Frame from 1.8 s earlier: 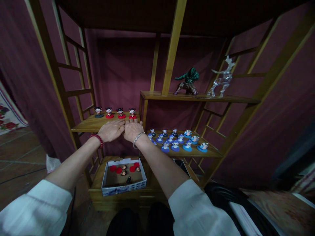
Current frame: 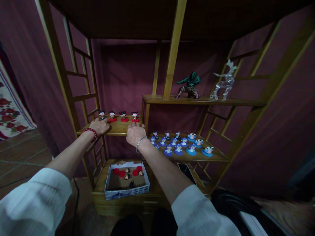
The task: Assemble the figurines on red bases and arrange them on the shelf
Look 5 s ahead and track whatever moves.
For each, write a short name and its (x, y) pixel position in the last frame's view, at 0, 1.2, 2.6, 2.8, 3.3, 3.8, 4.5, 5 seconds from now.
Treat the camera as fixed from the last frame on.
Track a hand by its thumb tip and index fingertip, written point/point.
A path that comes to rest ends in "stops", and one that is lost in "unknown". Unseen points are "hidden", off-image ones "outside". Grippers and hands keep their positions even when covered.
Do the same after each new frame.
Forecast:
left hand: (109, 125)/(110, 124) (117, 124)/(118, 123) (125, 123)/(130, 121) (126, 124)/(131, 121) (126, 123)/(130, 121) (125, 124)/(129, 123) (119, 130)/(122, 130) (122, 134)/(125, 132)

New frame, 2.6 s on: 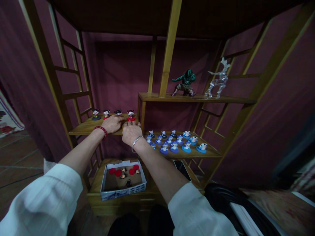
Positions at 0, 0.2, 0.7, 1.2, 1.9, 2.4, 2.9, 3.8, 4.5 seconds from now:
left hand: (120, 122)/(126, 120) (122, 123)/(126, 120) (121, 122)/(126, 119) (121, 123)/(125, 122) (114, 130)/(117, 129) (117, 134)/(120, 131) (123, 126)/(122, 123) (126, 122)/(124, 119) (126, 122)/(124, 119)
right hand: (124, 133)/(127, 123) (124, 134)/(126, 123) (125, 133)/(127, 123) (122, 136)/(127, 124) (123, 136)/(126, 125) (124, 139)/(124, 128) stops

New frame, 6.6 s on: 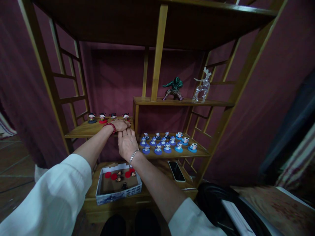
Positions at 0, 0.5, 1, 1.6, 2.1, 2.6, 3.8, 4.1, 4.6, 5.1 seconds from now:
black-haired doll figurine: (124, 186) (124, 186) (124, 186) (124, 186) (124, 186) (124, 186) hidden hidden (127, 179) (129, 175)
left hand: (130, 125)/(130, 126) (129, 125)/(127, 129) (127, 125)/(126, 129) (119, 136)/(123, 133) (120, 167)/(126, 160) (116, 201)/(118, 192) (123, 190)/(123, 191) (123, 190)/(123, 190) (123, 194)/(125, 192) (125, 193)/(128, 189)
right hand: (121, 142)/(120, 132) (121, 142)/(120, 132) (120, 144)/(120, 133) (119, 155)/(118, 138) (121, 176)/(118, 166) (131, 188)/(128, 189) (119, 183)/(120, 182) (121, 187)/(121, 184) (126, 182)/(125, 176) (129, 173)/(128, 172)

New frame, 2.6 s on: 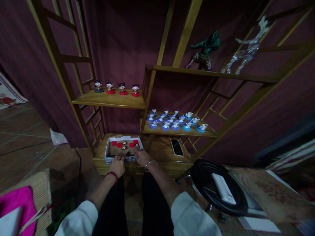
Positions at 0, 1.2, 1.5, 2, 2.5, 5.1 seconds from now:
black-haired doll figurine: (128, 153) hidden hidden (133, 148) (135, 145) (133, 149)
left hand: (123, 163)/(125, 157) (129, 156)/(129, 157) (129, 156)/(129, 156) (129, 159)/(130, 158) (131, 158)/(133, 156) unknown
right hand: (137, 155)/(134, 155) (125, 151)/(127, 150) (127, 153)/(127, 151) (132, 150)/(132, 146) (135, 144)/(134, 143) (132, 149)/(132, 150)

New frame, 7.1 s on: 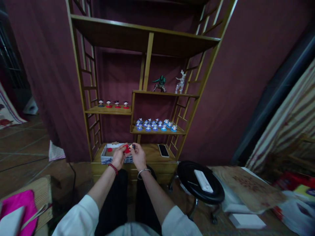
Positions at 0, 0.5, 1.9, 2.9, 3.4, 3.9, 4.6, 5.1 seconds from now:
left hand: (126, 148)/(128, 143) (128, 146)/(129, 140) (121, 141)/(125, 141) (123, 141)/(126, 142) (123, 140)/(127, 142) (123, 140)/(127, 142) (124, 143)/(127, 143) (125, 147)/(126, 146)
right hand: (132, 148)/(132, 144) (133, 145)/(133, 141) (129, 142)/(129, 140) (130, 143)/(130, 139) (130, 142)/(128, 138) stops

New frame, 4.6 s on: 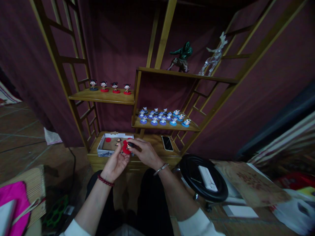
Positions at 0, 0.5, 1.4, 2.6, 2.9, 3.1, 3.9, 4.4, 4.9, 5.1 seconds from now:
black-haired doll figurine: (129, 146) (130, 146) (130, 144) (130, 142) (127, 138) (123, 135) (121, 135) stops
round red base: (126, 149) (126, 150) (126, 149) (128, 147) (124, 143) (121, 141) (120, 140) stops
left hand: (122, 144)/(127, 145) (123, 150)/(125, 149) (124, 148)/(127, 149) (126, 147)/(128, 145) (121, 143)/(125, 141) (119, 141)/(121, 138) (116, 139)/(120, 137) (116, 138)/(119, 135) stops
right hand: (130, 148)/(125, 141) (130, 149)/(126, 141) (129, 148)/(127, 140) (131, 144)/(127, 137) (127, 140)/(123, 132) (124, 138)/(120, 129) (123, 137)/(117, 129) stops

